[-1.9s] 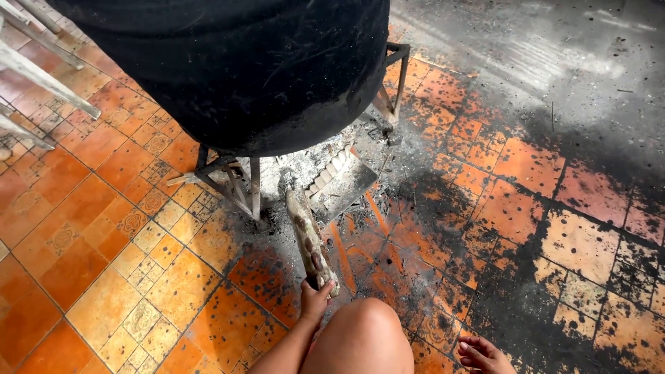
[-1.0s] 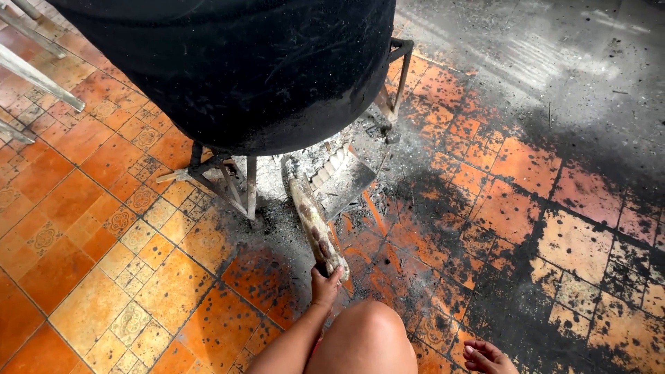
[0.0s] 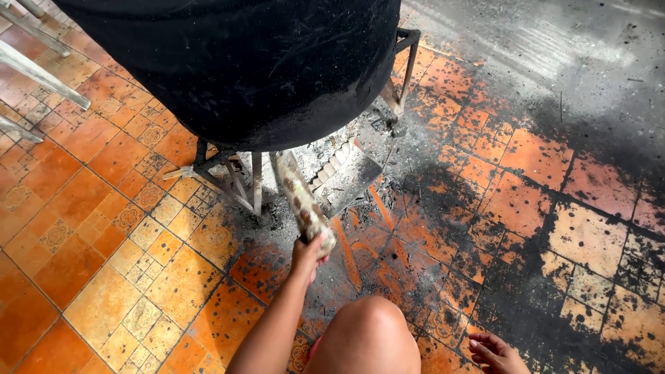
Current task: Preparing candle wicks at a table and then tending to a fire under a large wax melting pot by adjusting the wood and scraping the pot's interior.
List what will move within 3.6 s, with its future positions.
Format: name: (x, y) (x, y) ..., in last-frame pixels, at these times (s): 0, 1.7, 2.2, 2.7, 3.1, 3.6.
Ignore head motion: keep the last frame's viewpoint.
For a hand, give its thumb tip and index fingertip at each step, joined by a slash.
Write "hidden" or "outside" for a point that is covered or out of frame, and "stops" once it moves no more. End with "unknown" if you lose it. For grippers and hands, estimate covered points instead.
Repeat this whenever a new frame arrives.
mottled firewood log: (302, 203) (295, 187) (308, 175) (311, 174) stops
left hand: (323, 238)/(325, 235) (337, 196)/(332, 200) (350, 179)/(342, 195) (355, 169)/(355, 181) (350, 169)/(352, 178) (344, 161)/(350, 173)
right hand: (476, 339)/(470, 337) (487, 352)/(480, 348) unknown

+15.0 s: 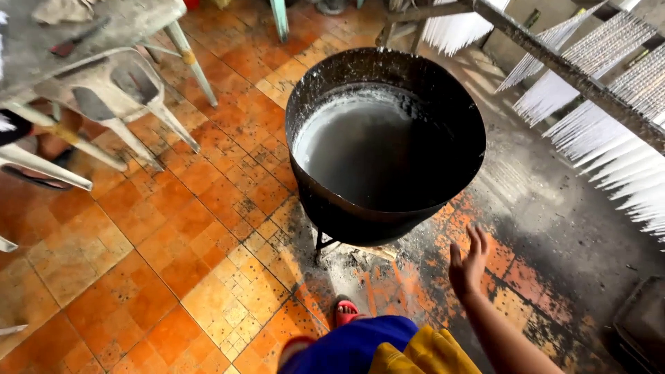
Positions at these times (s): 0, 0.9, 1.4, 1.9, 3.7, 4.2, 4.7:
right hand: (455, 247)/(468, 228) (420, 193)/(443, 178) (438, 219)/(456, 212) (436, 214)/(451, 204) unknown

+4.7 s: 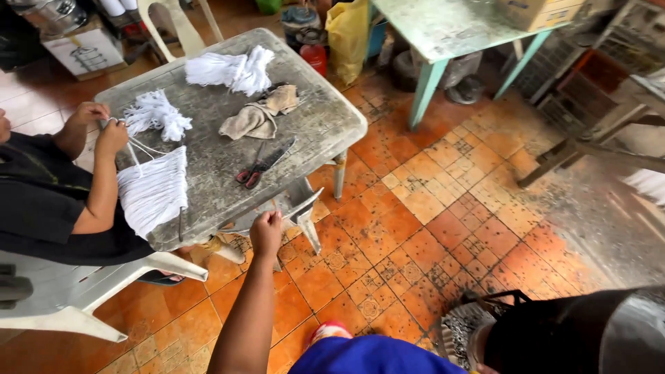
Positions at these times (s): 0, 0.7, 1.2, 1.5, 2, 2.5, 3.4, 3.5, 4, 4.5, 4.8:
dark-handled knife: (275, 156) (285, 155) (321, 161) (351, 174) (422, 225) (456, 256) outside outside outside outside outside
small black and tan rag: (281, 100) (281, 100) (281, 100) (281, 100) (300, 101) (420, 212) (635, 339) (661, 345) hidden hidden hidden
left hand: (280, 214)/(279, 215) (277, 160)/(274, 154) (307, 158)/(307, 161) (315, 120)/(314, 122) (302, 109)/(300, 108) (420, 203)/(436, 206) (664, 350)/outside outside outside outside outside
right hand: (472, 344)/(470, 345) (344, 196)/(345, 200) (326, 162)/(330, 165) (360, 165)/(357, 165) (428, 218)/(430, 218) (463, 249)/(465, 246) outside outside outside outside outside

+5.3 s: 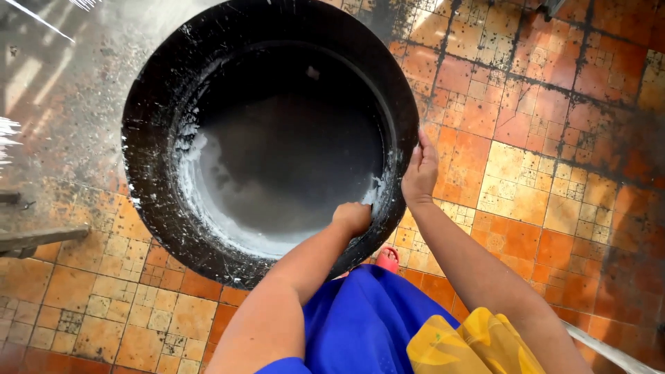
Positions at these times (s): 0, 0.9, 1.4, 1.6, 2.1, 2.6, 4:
dark-handled knife: (371, 205) (373, 198) hidden hidden hidden hidden (280, 243)
left hand: (364, 214)/(363, 214) (368, 205)/(365, 205) (370, 215)/(368, 215) (368, 198)/(364, 203) (358, 233)/(356, 231) (350, 223)/(346, 226) (262, 244)/(267, 239)

